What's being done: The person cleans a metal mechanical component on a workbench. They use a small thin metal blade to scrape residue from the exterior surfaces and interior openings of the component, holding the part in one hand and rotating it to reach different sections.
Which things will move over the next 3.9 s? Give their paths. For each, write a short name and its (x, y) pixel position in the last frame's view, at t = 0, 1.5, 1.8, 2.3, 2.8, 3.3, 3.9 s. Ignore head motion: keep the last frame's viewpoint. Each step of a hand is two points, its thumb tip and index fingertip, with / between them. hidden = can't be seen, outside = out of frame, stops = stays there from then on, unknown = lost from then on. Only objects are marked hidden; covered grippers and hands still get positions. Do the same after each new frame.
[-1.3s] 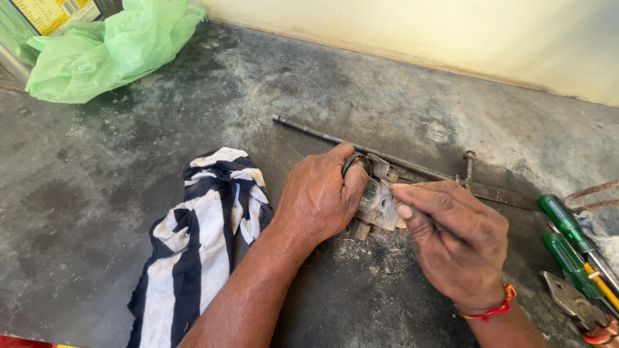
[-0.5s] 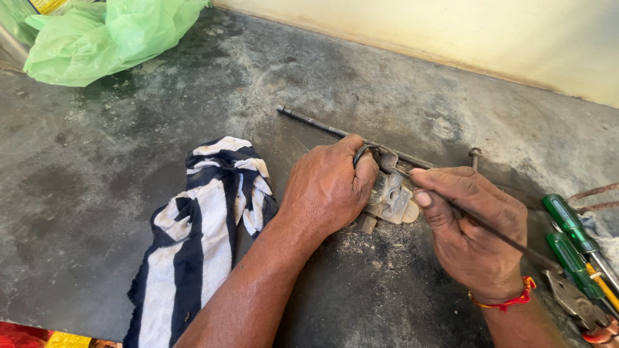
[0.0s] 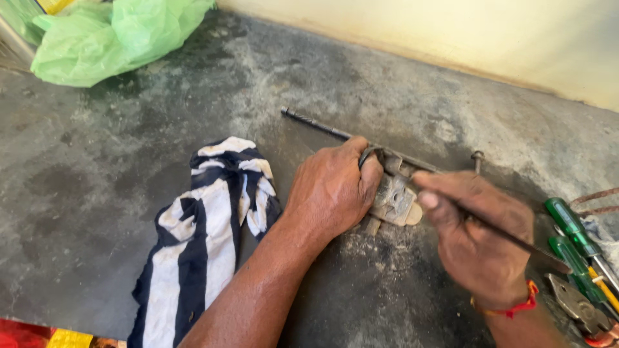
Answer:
thin flat hacksaw blade piece: (481, 221) (473, 205) (487, 208) (478, 217) (488, 209) (486, 204) (486, 213)
right hand: (423, 197)/(423, 182) (422, 184)/(422, 170) (431, 184)/(431, 168) (423, 190)/(422, 175) (442, 190)/(441, 176) (445, 192)/(441, 175) (433, 198)/(435, 181)

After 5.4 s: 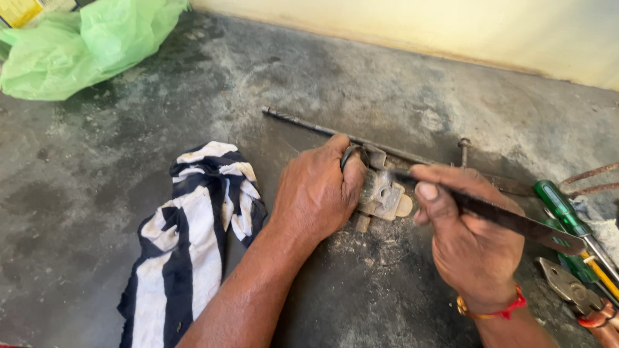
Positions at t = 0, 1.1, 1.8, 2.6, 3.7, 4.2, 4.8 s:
thin flat hacksaw blade piece: (484, 210) (485, 198) (471, 192) (478, 190) (472, 200) (474, 205) (470, 217)
right hand: (430, 195)/(428, 176) (435, 183)/(430, 171) (426, 179)/(415, 168) (435, 177)/(426, 168) (429, 178)/(422, 168) (429, 183)/(422, 170) (418, 186)/(415, 173)

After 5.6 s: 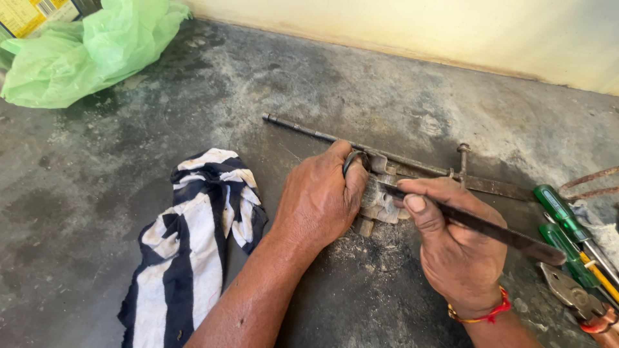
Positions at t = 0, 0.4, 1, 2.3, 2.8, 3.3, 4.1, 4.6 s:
thin flat hacksaw blade piece: (469, 220) (468, 223) (446, 229) (444, 232) (443, 230) (442, 236) (442, 241) (424, 266)
left hand: (363, 162)/(349, 158) (361, 162)/(351, 159) (359, 162)/(347, 165) (363, 161)/(350, 159) (364, 164)/(354, 166) (364, 159)/(351, 160) (359, 162)/(348, 164) (349, 154)/(342, 166)
right hand: (407, 197)/(405, 183) (411, 197)/(407, 183) (399, 202)/(400, 188) (396, 195)/(402, 182) (403, 197)/(407, 183) (404, 201)/(408, 189) (402, 209)/(410, 197) (383, 231)/(390, 228)

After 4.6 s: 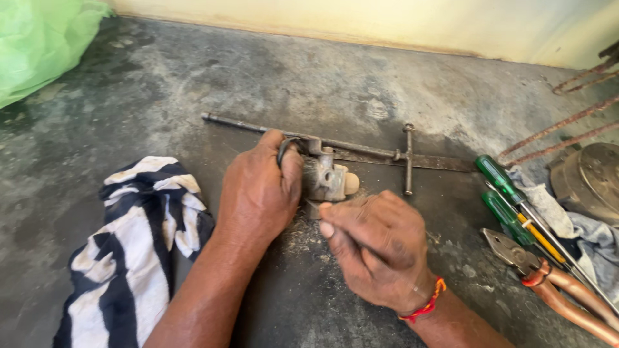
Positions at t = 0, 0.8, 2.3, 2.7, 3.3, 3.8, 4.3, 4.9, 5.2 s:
thin flat hacksaw blade piece: (368, 249) (440, 182) (417, 175) (420, 169) (442, 154) (400, 172) (432, 162) (435, 160) (427, 163)
left hand: (291, 144)/(287, 158) (327, 195)/(303, 169) (310, 166)/(303, 170) (312, 162)/(299, 169) (313, 159)/(305, 161) (313, 159)/(304, 167) (312, 161)/(302, 164) (305, 152)/(293, 173) (297, 149)/(293, 155)
right hand: (326, 220)/(331, 216) (397, 173)/(400, 160) (385, 174)/(379, 166) (384, 168)/(380, 163) (400, 153)/(394, 146) (368, 180)/(360, 173) (396, 150)/(389, 148) (398, 155)/(388, 151) (408, 159)/(409, 138)

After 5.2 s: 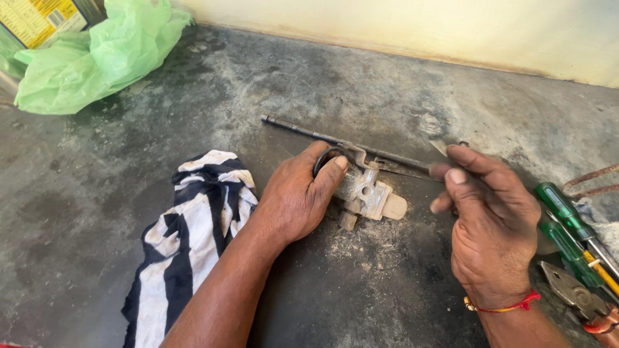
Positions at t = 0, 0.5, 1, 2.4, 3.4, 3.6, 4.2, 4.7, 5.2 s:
grey metal valve component with black ring: (362, 189) (356, 194) (357, 193) (361, 198) (349, 194) (347, 187) stops
thin flat hacksaw blade piece: (476, 182) (419, 186) (464, 200) (446, 181) (413, 194) (428, 202) (388, 191) (386, 202) (401, 204)
left hand: (344, 157)/(338, 163) (355, 153)/(343, 161) (352, 152)/(341, 163) (345, 153)/(343, 166) (341, 141)/(335, 163) (334, 137)/(328, 160) (328, 137)/(322, 164) (340, 138)/(322, 167) (352, 154)/(331, 167)
right hand: (455, 176)/(458, 155) (421, 206)/(422, 143) (452, 204)/(453, 152) (422, 178)/(414, 161) (432, 192)/(422, 159) (424, 190)/(428, 164) (388, 204)/(389, 177) (385, 208)/(390, 201) (382, 202)/(390, 183)

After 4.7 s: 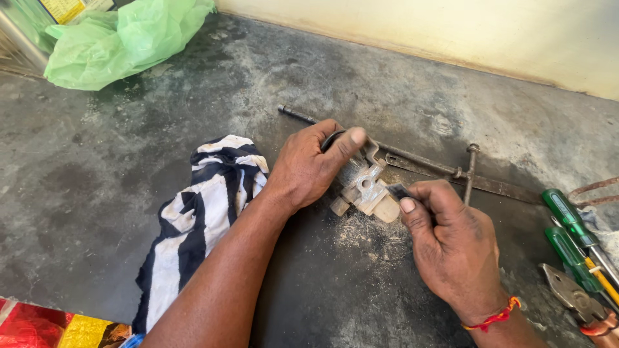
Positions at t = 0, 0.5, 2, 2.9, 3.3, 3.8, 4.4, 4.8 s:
grey metal valve component with black ring: (362, 182) (367, 182) (363, 178) (366, 174) (369, 181) (376, 178) stops
thin flat hacksaw blade piece: (404, 196) (420, 199) (395, 183) (397, 198) (405, 187) (404, 194) (406, 217) (406, 220)
left hand: (364, 131)/(341, 160) (375, 147)/(351, 160) (371, 142)/(350, 167) (366, 137)/(342, 166) (377, 148)/(350, 167) (376, 143)/(350, 173) (377, 142)/(358, 163) (377, 143)/(352, 168)
right hand: (403, 202)/(408, 196) (401, 195)/(410, 178) (397, 194)/(403, 182) (394, 208)/(395, 179) (404, 197)/(409, 188) (402, 193)/(409, 169) (406, 186)/(413, 161) (402, 184)/(408, 156)

